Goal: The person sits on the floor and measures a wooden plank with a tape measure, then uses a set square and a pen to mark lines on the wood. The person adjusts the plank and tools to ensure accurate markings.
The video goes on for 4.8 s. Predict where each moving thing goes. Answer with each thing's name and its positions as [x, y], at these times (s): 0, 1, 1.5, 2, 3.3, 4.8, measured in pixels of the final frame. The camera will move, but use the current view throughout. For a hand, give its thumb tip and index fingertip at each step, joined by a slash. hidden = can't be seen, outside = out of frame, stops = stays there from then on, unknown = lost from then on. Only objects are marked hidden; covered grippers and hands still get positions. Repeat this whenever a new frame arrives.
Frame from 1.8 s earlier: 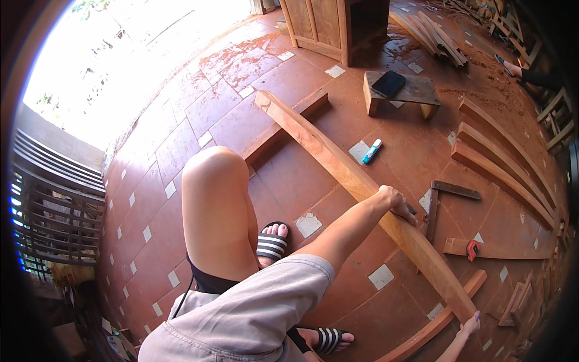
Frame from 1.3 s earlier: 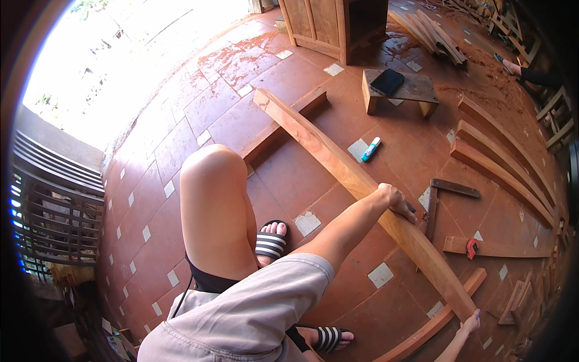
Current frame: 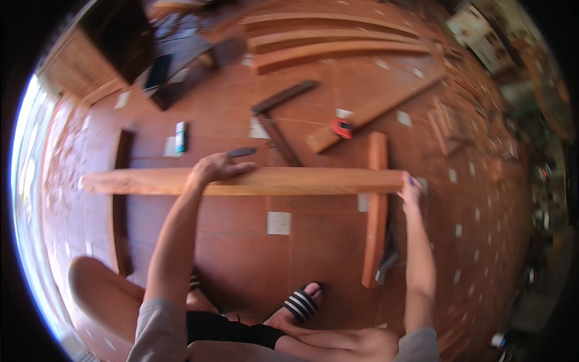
long wooden plank: [246, 181] [265, 182] [262, 183] [260, 183] [259, 184] [255, 183]
blue pen: [411, 180] [406, 192] [408, 193] [409, 192] [407, 189] [412, 222]
right hand: [404, 172]/[404, 175] [402, 181]/[398, 185] [404, 181]/[398, 186] [406, 182]/[399, 186] [402, 178]/[398, 186] [404, 219]/[405, 220]

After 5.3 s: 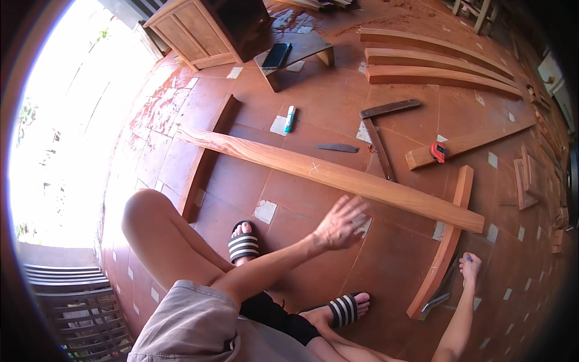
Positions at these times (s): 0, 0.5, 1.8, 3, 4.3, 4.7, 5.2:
long wooden plank: [333, 175] [333, 174] [348, 192] [344, 195] [341, 198] [332, 189] [325, 189]
blue pen: [470, 258] [464, 265] [445, 288] [450, 284] [472, 246] [481, 211] [446, 152]
left hand: [360, 230]/[367, 215] [358, 197]/[374, 167] [337, 195]/[356, 179] [338, 197]/[355, 185] [338, 204]/[354, 189] [347, 204]/[363, 188] [350, 207]/[361, 187]
right hand: [465, 254]/[463, 253] [460, 261]/[463, 260] [442, 287]/[449, 291] [444, 287]/[443, 291] [465, 236]/[470, 239] [468, 205]/[481, 198] [434, 157]/[441, 142]

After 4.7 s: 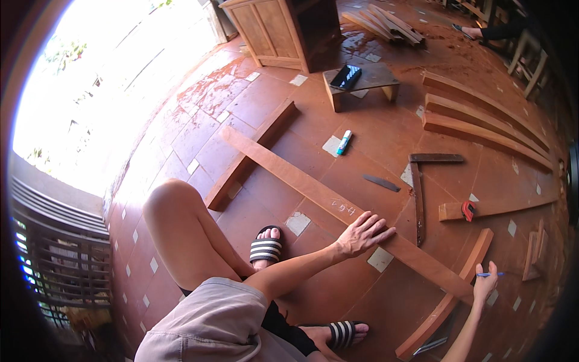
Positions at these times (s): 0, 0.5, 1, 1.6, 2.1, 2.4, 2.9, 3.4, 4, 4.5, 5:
red tape measure: [469, 211] [467, 209] [427, 252] [476, 297] [429, 277] [420, 270] [445, 283] [485, 302] stops
blue pen: [489, 274] [474, 211] [443, 248] [482, 295] [436, 273] [427, 268] [454, 282] [488, 302] stops
left hand: [376, 237]/[395, 227] [378, 241]/[393, 226] [415, 242]/[417, 248] [301, 146]/[297, 138] [259, 152]/[261, 156] [263, 151]/[263, 155] [252, 149]/[252, 155] [251, 144]/[252, 154] [260, 147]/[262, 155] [259, 148]/[261, 155] [274, 162]/[276, 167]
right hand: [479, 266]/[492, 262] [462, 214]/[472, 201] [423, 256]/[436, 248] [471, 296]/[472, 293] [424, 272]/[426, 274] [413, 264]/[415, 266] [444, 280]/[445, 281] [480, 296]/[482, 298] [482, 298]/[483, 299] [480, 301]/[477, 301] [477, 298]/[479, 300]

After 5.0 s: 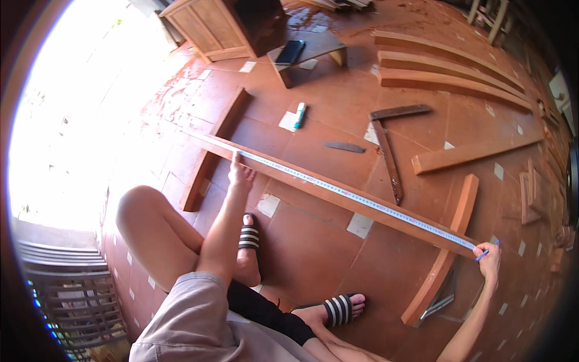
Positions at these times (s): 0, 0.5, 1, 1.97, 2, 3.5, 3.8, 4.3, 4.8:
long wooden plank: [337, 194] [337, 194] [337, 194] [337, 194] [337, 194] [366, 206] [379, 214] stops
red tape measure: [481, 252] [454, 238] [454, 241] [427, 207] [427, 207] [413, 180] stops
triangular metal set square: [440, 300] [440, 300] [440, 300] [440, 300] [440, 300] [476, 282] [425, 239] [435, 226] [435, 225]
blue pen: [487, 251] [462, 236] [458, 237] [429, 192] [428, 193] [470, 312] [416, 275] [421, 291] [434, 305]
left hand: [236, 151]/[241, 156] [259, 159]/[266, 164] [284, 168]/[285, 173] [346, 220]/[343, 218] [349, 227]/[345, 224] [357, 218]/[370, 199] [374, 241]/[400, 219] [417, 253]/[432, 248] [419, 254]/[434, 249]
right hand: [476, 249]/[478, 251] [447, 237]/[448, 239] [445, 234]/[446, 239] [422, 185]/[425, 196] [422, 186]/[426, 197] [468, 296]/[464, 298] [422, 259]/[417, 259] [432, 274]/[426, 268] [447, 288]/[440, 283]

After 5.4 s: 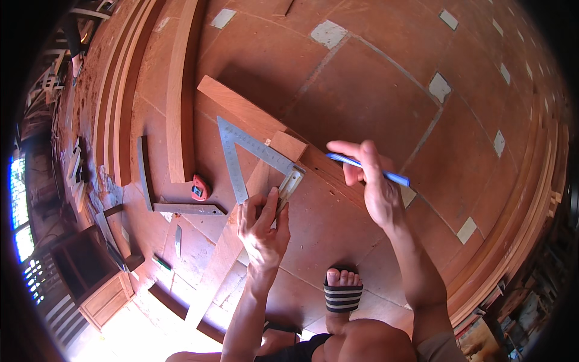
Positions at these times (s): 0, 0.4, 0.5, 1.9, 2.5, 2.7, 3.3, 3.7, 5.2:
long wooden plank: [233, 237] [233, 237] [233, 237] [234, 247] [246, 250] stops
triangular metal set square: [255, 162] [255, 162] [255, 162] [261, 218] [274, 195] [271, 183] stops
blue pen: [369, 168] [299, 137] [300, 138] [324, 248] [335, 220] [336, 224] [388, 209] [394, 205] [354, 228]
left hand: [283, 206]/[276, 190] [284, 206]/[276, 189] [284, 206]/[276, 189] [244, 251]/[228, 238] [280, 258]/[255, 240] [297, 232]/[286, 212] [302, 218]/[295, 202] [302, 218]/[295, 202] [300, 229]/[292, 214]
right hand: [358, 143]/[336, 155] [269, 142]/[276, 142] [268, 143]/[275, 141] [294, 240]/[291, 245] [305, 210]/[300, 220] [308, 208]/[301, 214] [365, 183]/[350, 181] [371, 176]/[357, 173] [319, 222]/[321, 226]

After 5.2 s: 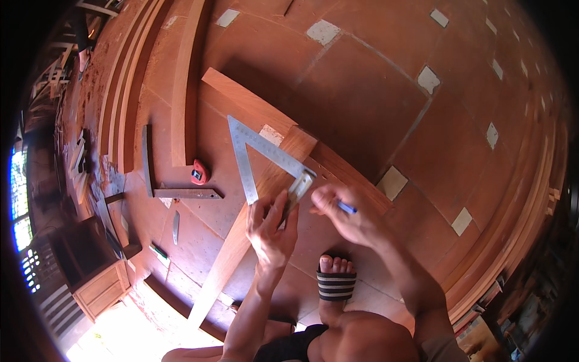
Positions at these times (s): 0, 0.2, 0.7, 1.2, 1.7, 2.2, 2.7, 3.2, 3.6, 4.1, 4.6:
long wooden plank: [239, 235] [239, 235] [246, 244] [233, 227] [234, 200] stops
triangular metal set square: [267, 164] [269, 201] [252, 251] [254, 257] [237, 235] [216, 196] [218, 188] [218, 188] [217, 187] [219, 186] [226, 170]
blue pen: [344, 206] [319, 247] [299, 266] [300, 273] [280, 245] [289, 220] [304, 225] [288, 177] [242, 169] [293, 184] [311, 181]
left hand: [293, 209]/[285, 193] [286, 251]/[273, 235] [233, 288]/[202, 274] [224, 255]/[213, 245] [211, 238]/[197, 217] [245, 226]/[233, 213] [246, 220]/[235, 205] [246, 220]/[235, 205] [248, 219]/[237, 205] [248, 216]/[237, 201] [253, 204]/[244, 188]
right hand: [309, 198]/[312, 205] [290, 239]/[291, 247] [275, 273]/[284, 272] [277, 278]/[292, 279] [256, 249]/[261, 251] [260, 219]/[260, 217] [277, 220]/[275, 216] [264, 174]/[264, 170] [224, 175]/[228, 172] [275, 190]/[278, 188] [292, 184]/[297, 182]

